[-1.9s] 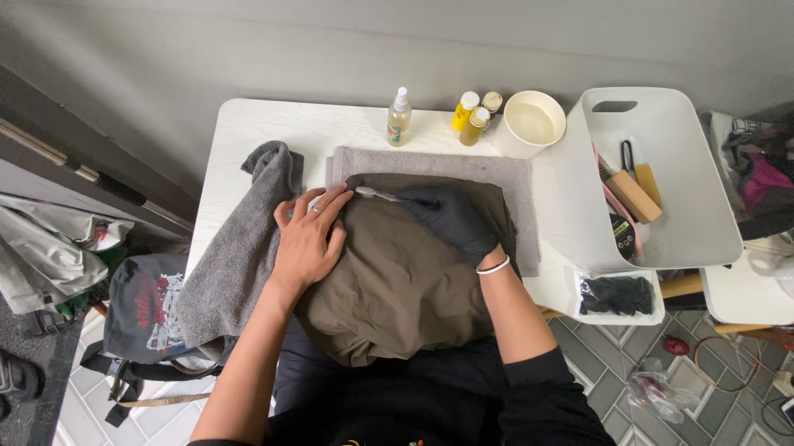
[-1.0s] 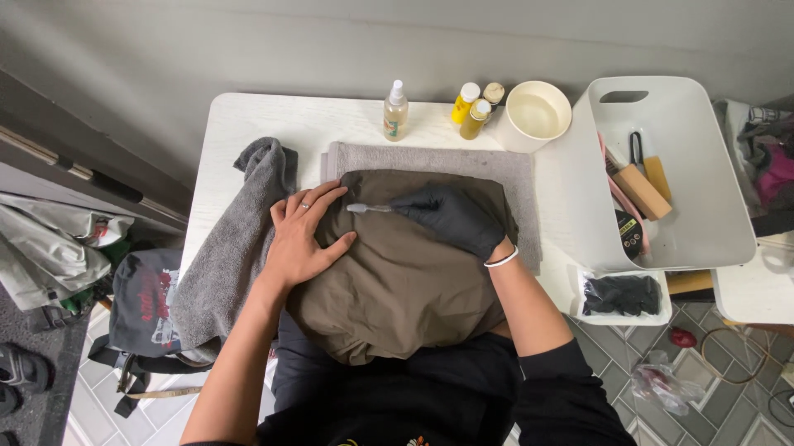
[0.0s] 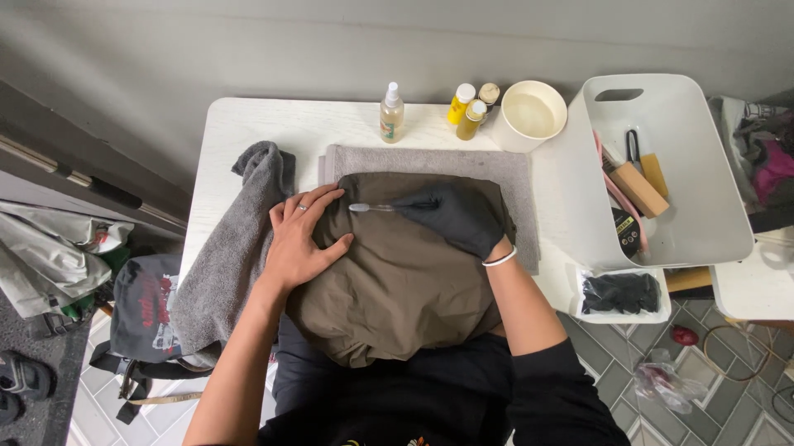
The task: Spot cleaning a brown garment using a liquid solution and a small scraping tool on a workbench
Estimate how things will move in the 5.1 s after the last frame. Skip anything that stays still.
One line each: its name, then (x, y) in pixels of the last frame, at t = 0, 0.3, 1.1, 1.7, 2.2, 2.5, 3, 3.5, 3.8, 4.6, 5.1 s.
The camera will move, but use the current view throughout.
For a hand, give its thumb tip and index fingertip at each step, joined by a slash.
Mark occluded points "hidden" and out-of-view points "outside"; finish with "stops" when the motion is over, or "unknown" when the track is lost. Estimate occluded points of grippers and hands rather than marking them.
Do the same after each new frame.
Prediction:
small clear toothbrush: (381, 207) (386, 193) (391, 184) (389, 210) (393, 198) (393, 207) (394, 201) (397, 187) (397, 199) (399, 198) (399, 188)
right hand: (404, 204)/(399, 193) (401, 190)/(396, 183) (405, 181)/(401, 180) (407, 201)/(401, 192) (409, 195)/(405, 184) (405, 205)/(402, 195) (412, 201)/(406, 192) (411, 189)/(407, 180) (418, 194)/(414, 182) (415, 196)/(414, 183) (416, 186)/(417, 179)

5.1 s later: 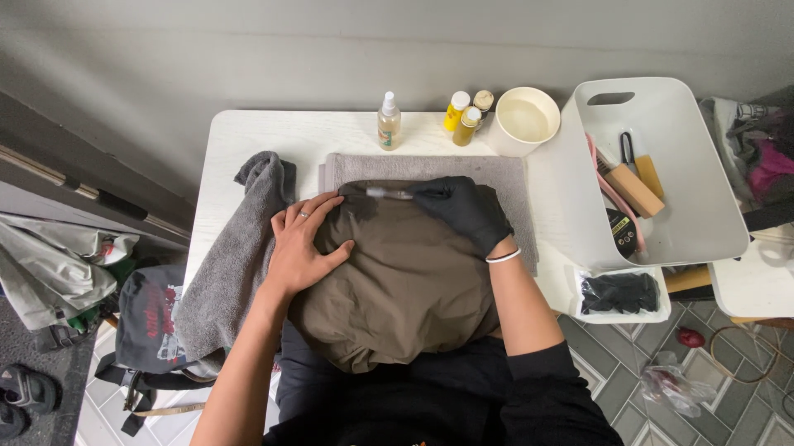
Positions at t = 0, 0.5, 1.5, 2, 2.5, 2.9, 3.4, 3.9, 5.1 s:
small clear toothbrush: (397, 193) (398, 191) (403, 191) (400, 202) (398, 213) (398, 213) (398, 210) (402, 197) (403, 197)

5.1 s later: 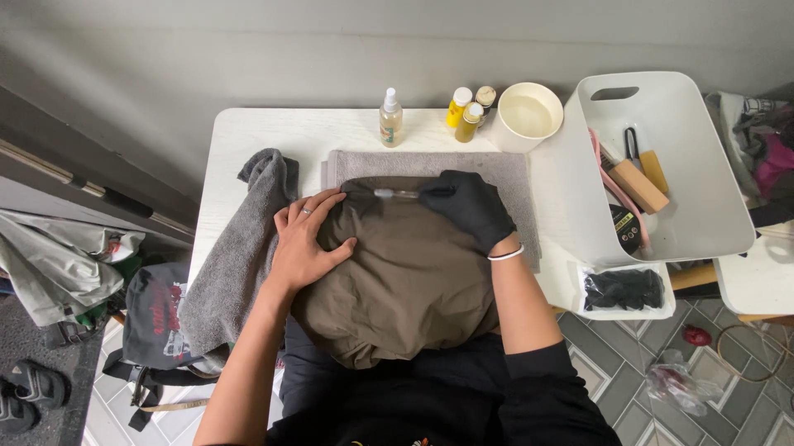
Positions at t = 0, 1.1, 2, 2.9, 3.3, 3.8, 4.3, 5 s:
small clear toothbrush: (404, 193) (395, 199) (385, 185) (381, 190) (383, 185) (387, 189) (394, 193) (397, 185)
right hand: (416, 191)/(425, 188) (411, 181)/(411, 192) (400, 181)/(400, 183) (400, 188)/(394, 184) (401, 187)/(395, 179) (401, 188)/(400, 183) (406, 189)/(405, 187) (417, 175)/(415, 190)

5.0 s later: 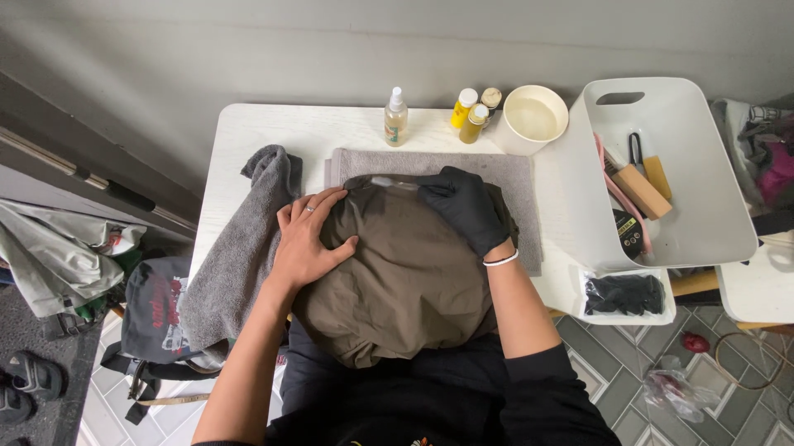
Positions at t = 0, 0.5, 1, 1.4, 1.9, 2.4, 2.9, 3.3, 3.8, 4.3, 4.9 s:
small clear toothbrush: (402, 185) (400, 183) (397, 182) (386, 203) (390, 191) (399, 187) (397, 197) (401, 185) (402, 184) (415, 158) (412, 161)
dark gray fluffy towel: (239, 253) (239, 253) (239, 253) (239, 253) (239, 253) (239, 253) (239, 253) (239, 253) (224, 270) (269, 270) (261, 263)
left hand: (355, 244)/(345, 195) (355, 244)/(346, 194) (355, 244)/(345, 194) (355, 244)/(340, 187) (355, 244)/(336, 182) (355, 243)/(337, 180) (356, 244)/(338, 182) (344, 226)/(325, 182) (281, 182)/(261, 162) (403, 221)/(400, 207) (364, 191)/(371, 188)
right hand: (422, 175)/(420, 190) (412, 181)/(415, 186) (408, 183)/(411, 186) (397, 198)/(397, 192) (402, 189)/(403, 185) (406, 184)/(416, 195) (404, 188)/(408, 194) (417, 183)/(416, 179) (419, 185)/(417, 176) (435, 167)/(435, 162) (431, 173)/(433, 167)

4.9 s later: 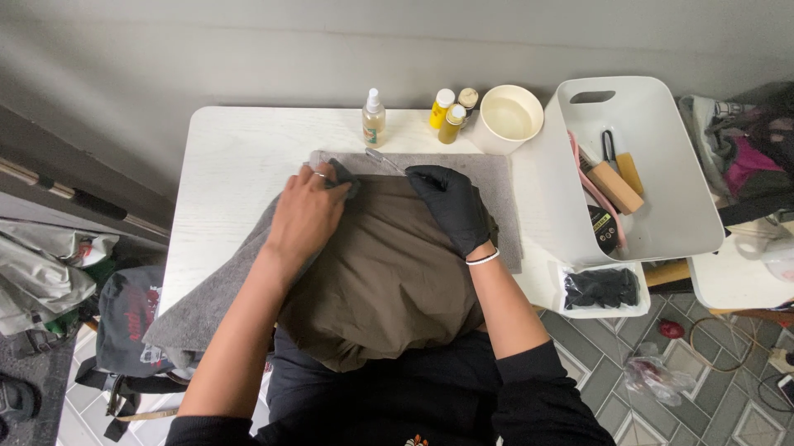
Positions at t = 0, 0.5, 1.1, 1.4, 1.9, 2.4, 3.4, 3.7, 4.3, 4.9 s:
small clear toothbrush: (390, 164) (388, 165) (388, 167) (387, 165) (388, 164) (388, 163) (509, 115) (511, 116) (518, 117) (510, 129)
dark gray fluffy towel: (236, 273) (216, 288) (213, 297) (205, 298) (202, 289) (232, 258) stops
left hand: (341, 195)/(349, 191) (295, 185)/(297, 170) (306, 225)/(300, 216) (264, 197)/(263, 195) (288, 204)/(273, 219) (293, 183)/(275, 161) (368, 213)/(336, 176) (370, 213)/(339, 179) (375, 220)/(344, 179) (373, 220)/(344, 180)
right hand: (408, 175)/(410, 168) (407, 173)/(410, 165) (410, 174)/(411, 166) (410, 174)/(410, 165) (411, 170)/(409, 168) (417, 168)/(406, 179) (512, 117)/(531, 112) (518, 115)/(530, 112) (532, 132)/(533, 131) (525, 144)/(523, 142)

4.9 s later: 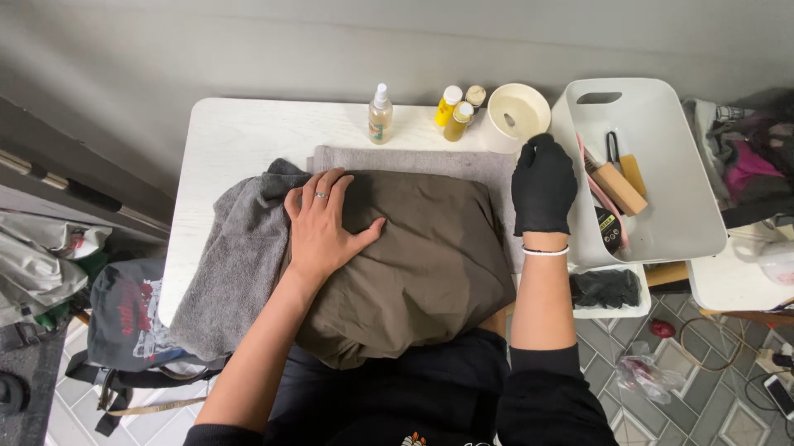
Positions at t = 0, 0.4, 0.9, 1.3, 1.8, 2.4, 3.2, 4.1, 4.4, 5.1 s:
small clear toothbrush: (517, 131) (520, 129) (481, 169) (401, 202) (401, 205) (401, 214) (408, 209) (409, 204) (400, 208) (396, 201)
left hand: (380, 220)/(351, 179) (381, 219)/(346, 171) (370, 209)/(354, 178) (369, 220)/(357, 183) (380, 232)/(358, 187) (379, 232)/(357, 195) (378, 231)/(359, 193) (380, 232)/(358, 191) stops
right hand: (532, 147)/(530, 144) (534, 147)/(532, 145) (494, 173)/(485, 168) (417, 201)/(411, 193) (418, 210)/(412, 200) (418, 219)/(409, 212) (424, 216)/(417, 204) (421, 209)/(416, 201) (412, 212)/(406, 203) (406, 201)/(403, 199)

